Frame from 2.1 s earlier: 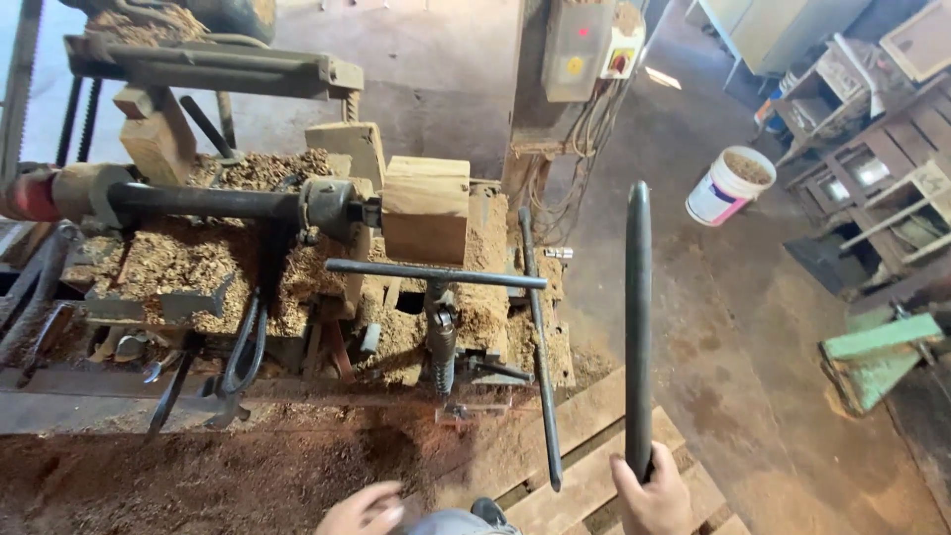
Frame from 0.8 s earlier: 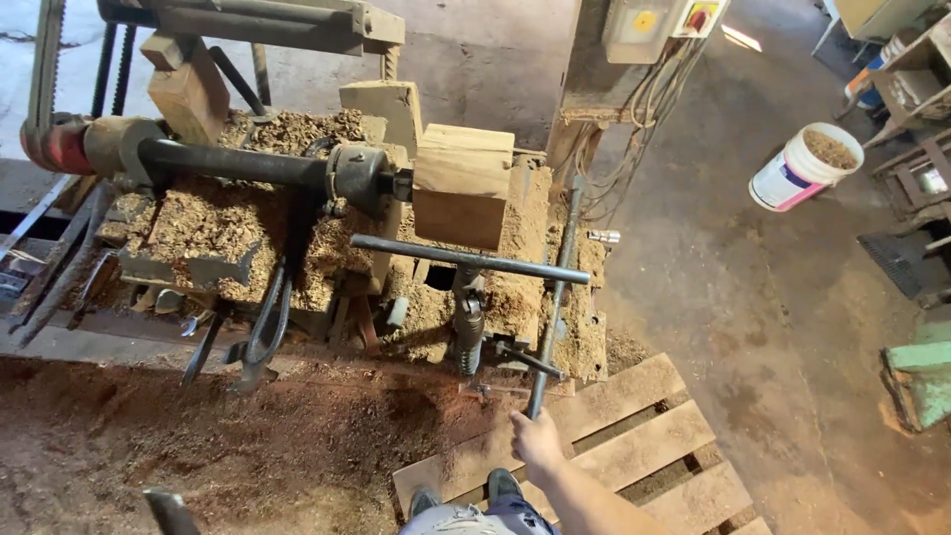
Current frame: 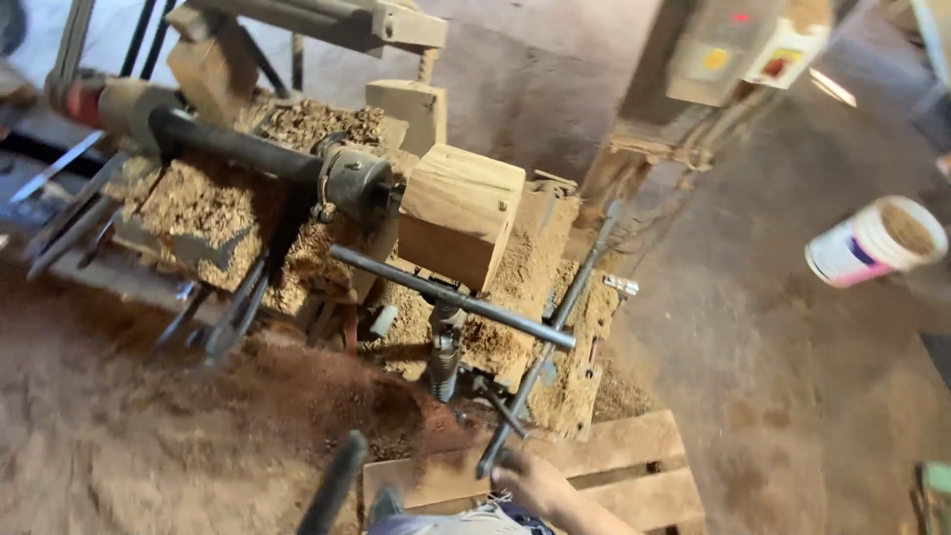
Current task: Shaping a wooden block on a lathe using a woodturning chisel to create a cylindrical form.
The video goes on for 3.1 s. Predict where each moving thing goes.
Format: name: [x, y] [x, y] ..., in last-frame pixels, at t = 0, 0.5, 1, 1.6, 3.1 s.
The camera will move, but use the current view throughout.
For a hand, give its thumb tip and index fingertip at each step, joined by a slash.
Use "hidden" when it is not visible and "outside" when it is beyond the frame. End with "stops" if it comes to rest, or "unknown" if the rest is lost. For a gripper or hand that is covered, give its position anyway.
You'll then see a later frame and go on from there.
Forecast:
black-handled woodturning chisel: hidden [521, 487] [509, 469] [510, 465] [496, 487]
long thin metal turning tool: [554, 327] [609, 294] stops
right hand: [493, 473]/[485, 471] [608, 420]/[562, 413] [588, 410]/[545, 415] [579, 390]/[540, 412] [604, 398]/[569, 404]

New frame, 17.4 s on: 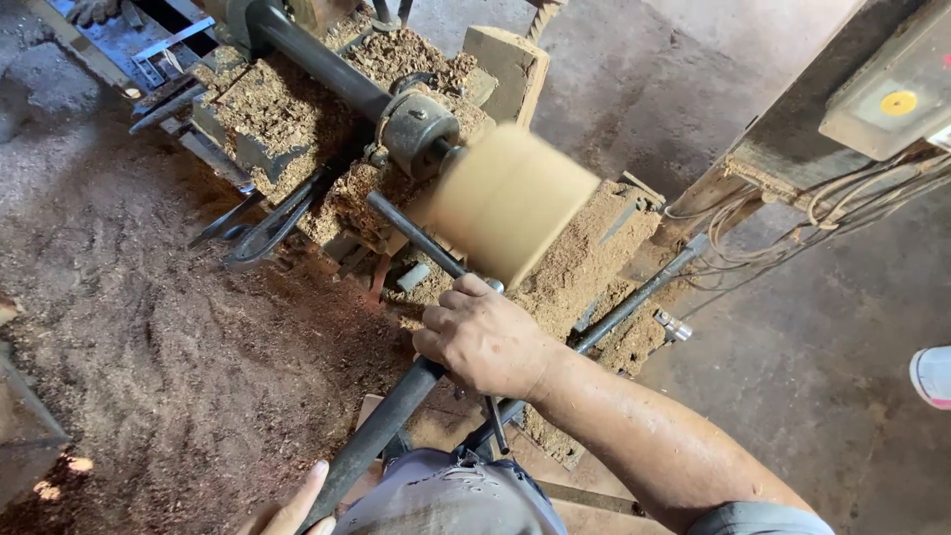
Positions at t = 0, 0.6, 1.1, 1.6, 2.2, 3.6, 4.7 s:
black-handled woodturning chisel: [389, 415] [386, 411] [381, 406] [376, 399] [369, 395] [351, 377] [344, 362]
left hand: [316, 523]/[322, 472] [320, 513]/[321, 464] [315, 507]/[316, 456] [315, 505]/[311, 450] [313, 501]/[307, 444] [298, 481]/[287, 427] [289, 471]/[280, 414]
right hand: [446, 342]/[446, 351] [429, 354]/[435, 347] [430, 335]/[424, 340] [428, 331]/[423, 338] [417, 325]/[410, 324] [375, 296]/[385, 305] [349, 283]/[365, 286]

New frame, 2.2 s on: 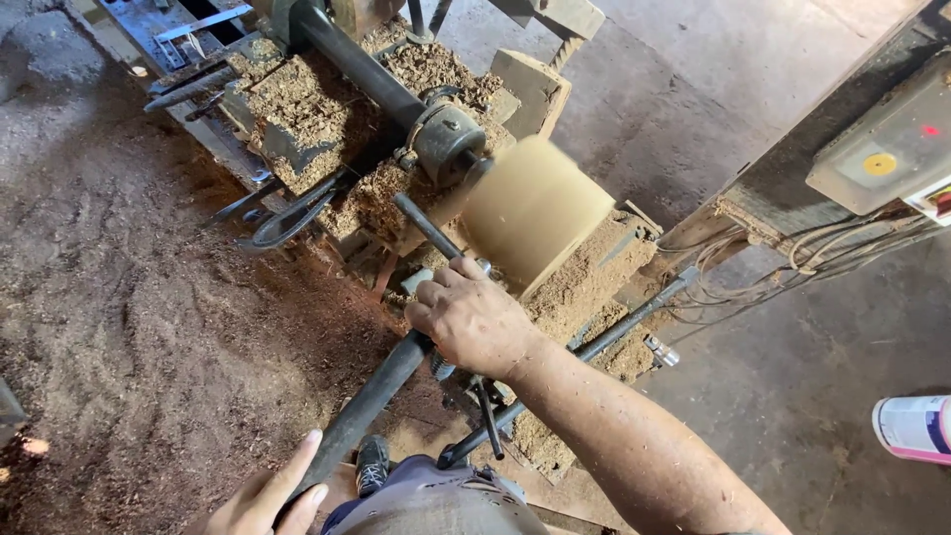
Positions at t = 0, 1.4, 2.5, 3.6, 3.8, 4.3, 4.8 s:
black-handled woodturning chisel: [380, 388] [365, 368] [360, 353] [355, 349] [355, 346] [353, 347] [348, 344]
left hand: [313, 489]/[313, 432] [300, 468]/[295, 413] [293, 457]/[289, 399] [296, 457]/[291, 398] [293, 453]/[290, 396] [294, 454]/[291, 393] [283, 451]/[283, 385]
right hand: [434, 323]/[428, 322] [400, 291]/[406, 301] [377, 276]/[388, 281] [389, 285]/[377, 274] stops

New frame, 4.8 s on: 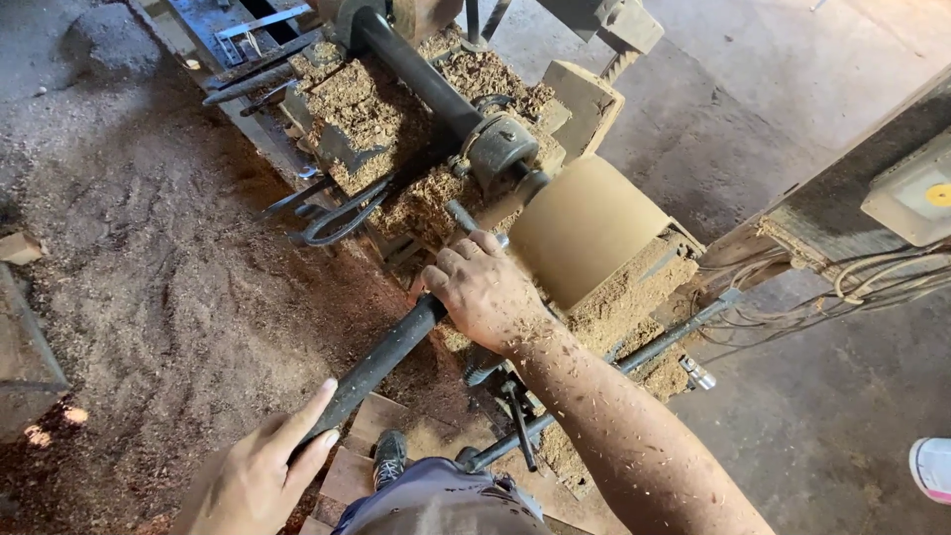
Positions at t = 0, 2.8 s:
right hand: [441, 286]/[427, 277] [512, 240]/[469, 217]

